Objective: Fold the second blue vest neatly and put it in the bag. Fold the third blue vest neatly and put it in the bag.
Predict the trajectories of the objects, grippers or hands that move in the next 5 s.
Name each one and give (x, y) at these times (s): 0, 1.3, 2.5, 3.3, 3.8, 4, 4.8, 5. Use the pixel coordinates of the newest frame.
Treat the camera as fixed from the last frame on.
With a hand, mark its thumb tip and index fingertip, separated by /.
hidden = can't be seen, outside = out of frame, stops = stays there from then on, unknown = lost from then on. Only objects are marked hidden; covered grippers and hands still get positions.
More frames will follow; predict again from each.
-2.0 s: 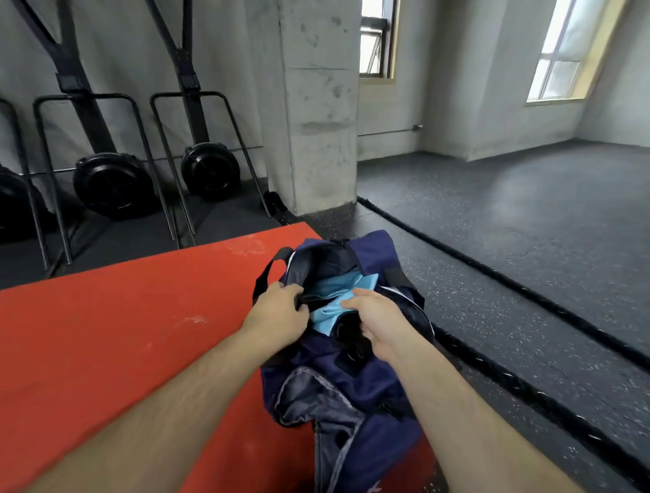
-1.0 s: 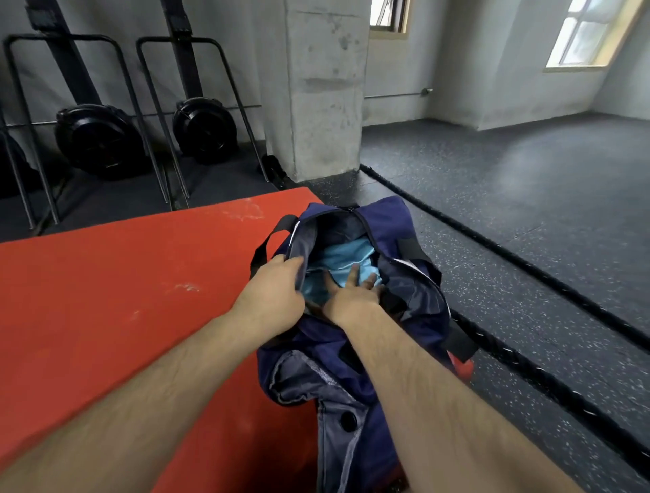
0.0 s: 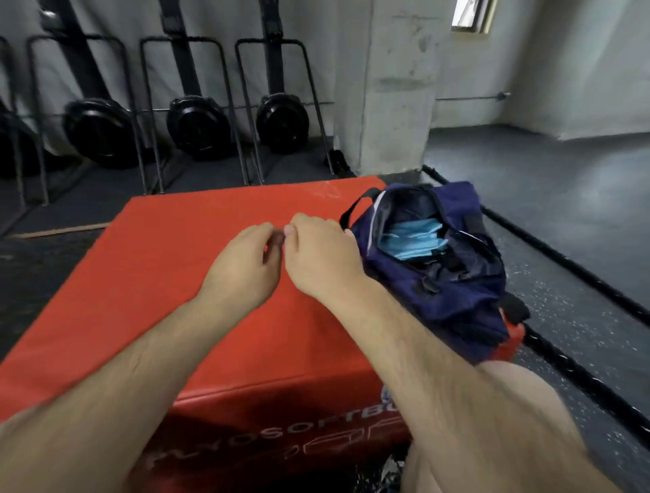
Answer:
light blue training vest: hidden outside outside (31, 145) (206, 297) (217, 301) (167, 261) (168, 263)
left hand: (282, 238)/(282, 249) outside outside outside (189, 227)/(177, 222) (172, 248)/(160, 255) (113, 222)/(70, 180) (15, 173)/(48, 163)
right hand: (294, 225)/(297, 231) outside outside (88, 3)/outside (235, 228)/(247, 232) (254, 240)/(270, 237) (231, 159)/(239, 162) (250, 188)/(251, 179)

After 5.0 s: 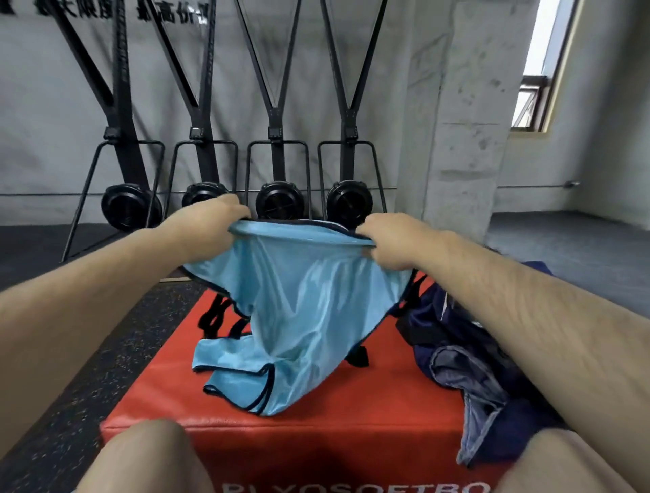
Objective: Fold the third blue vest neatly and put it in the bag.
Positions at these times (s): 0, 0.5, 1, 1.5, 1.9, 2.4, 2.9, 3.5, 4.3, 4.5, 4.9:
light blue training vest: (300, 300) (302, 281) (307, 272) (306, 272) (314, 299) (306, 199) (302, 314) (299, 296) (300, 314) (300, 320) (302, 324)
left hand: (229, 231)/(244, 227) (256, 216)/(236, 196) (204, 202)/(222, 190) (186, 195)/(193, 183) (242, 199)/(220, 195) (221, 180)/(228, 168) (250, 361)/(252, 351) (261, 328)/(269, 318) (235, 363)/(233, 358) (243, 375)/(246, 364) (237, 393)/(239, 383)
right hand: (364, 251)/(363, 245) (378, 213)/(388, 209) (383, 197)/(405, 202) (391, 180)/(417, 191) (384, 224)/(403, 202) (395, 181)/(383, 166) (354, 360)/(343, 337) (347, 329)/(340, 311) (367, 354)/(366, 349) (365, 354)/(364, 349) (383, 370)/(379, 368)

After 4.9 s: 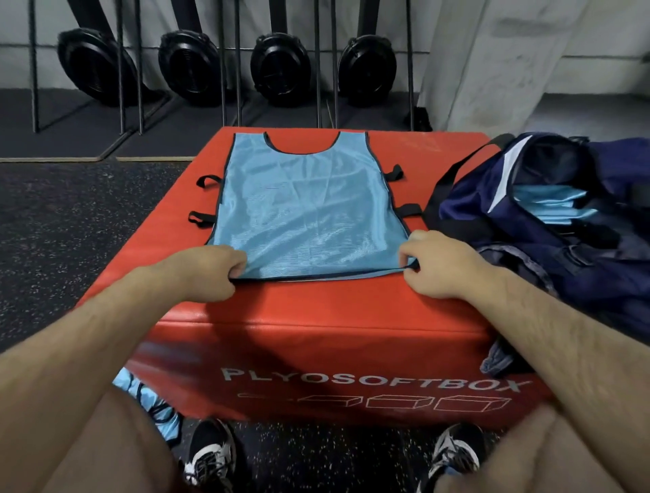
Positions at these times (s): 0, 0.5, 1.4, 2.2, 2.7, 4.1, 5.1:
light blue training vest: (306, 210) (308, 211) (307, 219) (303, 222) (290, 215) (304, 213) (295, 209)
left hand: (227, 288)/(227, 277) (291, 290)/(291, 285) (248, 267)/(242, 264) (185, 267)/(186, 258) (249, 278)/(242, 270) (208, 261)/(209, 259) (145, 191)/(132, 216)
right hand: (406, 271)/(401, 268) (408, 265)/(406, 267) (363, 287)/(359, 279) (215, 279)/(220, 268) (252, 297)/(259, 281) (405, 262)/(404, 255) (446, 191)/(446, 194)

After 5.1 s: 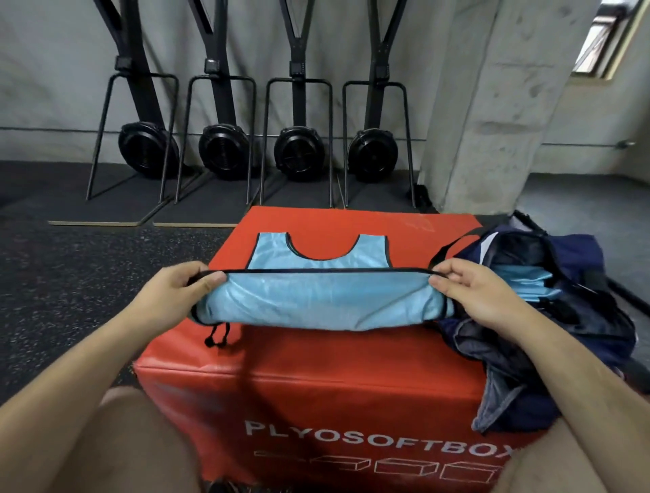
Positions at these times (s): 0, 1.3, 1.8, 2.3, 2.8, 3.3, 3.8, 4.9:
light blue training vest: (322, 290) (316, 299) (316, 285) (320, 224) (318, 240) (321, 197) (323, 273) (326, 290)
left hand: (222, 275)/(211, 292) (261, 245)/(263, 243) (258, 228)/(256, 231) (234, 170)/(239, 171) (220, 141)/(222, 140) (233, 176)/(236, 172) (260, 313)/(256, 308) (259, 329)/(262, 326)
right hand: (428, 279)/(428, 281) (380, 253)/(373, 242) (383, 237)/(374, 237) (399, 178)/(397, 182) (427, 146)/(419, 150) (401, 188)/(398, 181) (385, 313)/(383, 299) (395, 324)/(390, 320)

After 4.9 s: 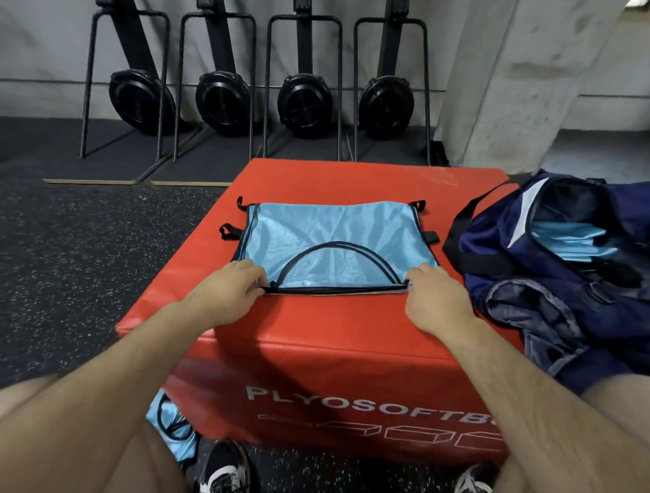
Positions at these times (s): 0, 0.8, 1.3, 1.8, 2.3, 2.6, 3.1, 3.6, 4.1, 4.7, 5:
light blue training vest: (336, 247) (332, 273) (343, 275) (344, 279) (342, 278) (344, 278) (336, 271) (333, 270) (326, 270) (314, 274) (278, 279)
left hand: (259, 290)/(262, 287) (225, 261)/(224, 258) (244, 230)/(246, 224) (231, 221)/(236, 221) (235, 216)/(222, 220) (245, 227)/(236, 237) (238, 213)/(224, 214) (243, 226)/(243, 227) (235, 225)/(238, 227) (218, 222)/(230, 222) (199, 207)/(212, 202)
right hand: (417, 286)/(411, 281) (243, 273)/(242, 261) (223, 287)/(229, 271) (224, 287)/(230, 269) (225, 289)/(230, 271) (224, 288)/(228, 269) (199, 323)/(212, 300) (214, 320)/(212, 308) (201, 314)/(204, 306) (198, 308)/(186, 286) (169, 274)/(169, 250)

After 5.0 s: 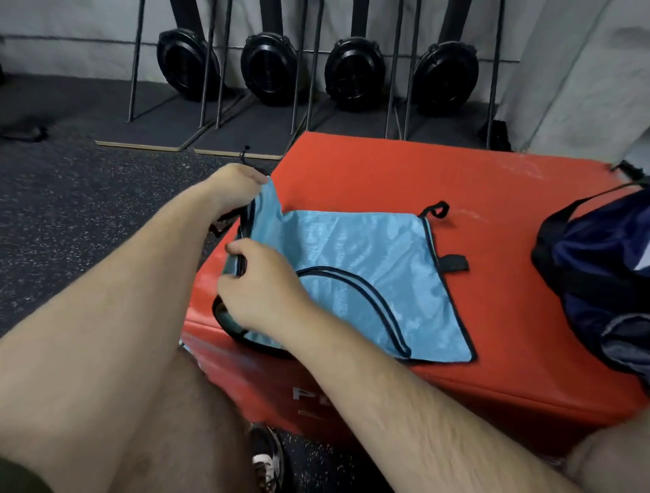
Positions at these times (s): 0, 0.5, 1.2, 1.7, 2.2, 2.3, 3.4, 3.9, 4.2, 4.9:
light blue training vest: (340, 280) (376, 288) (386, 292) (389, 289) (398, 286) (396, 288) (391, 283) stops
left hand: (256, 188)/(269, 183) (376, 199)/(383, 195) (416, 234)/(432, 197) (418, 257)/(440, 204) (470, 262)/(460, 216) (470, 263)/(452, 235) (378, 225)/(358, 207) (381, 254)/(365, 231) (377, 282)/(357, 253) (394, 308)/(373, 270)
right hand: (229, 270)/(228, 241) (407, 294)/(396, 264) (444, 312)/(434, 298) (446, 321)/(436, 295) (445, 323)/(437, 294) (444, 323)/(438, 293) (409, 229)/(418, 210) (402, 261)/(409, 236) (419, 288)/(430, 259) (416, 319)/(420, 284)

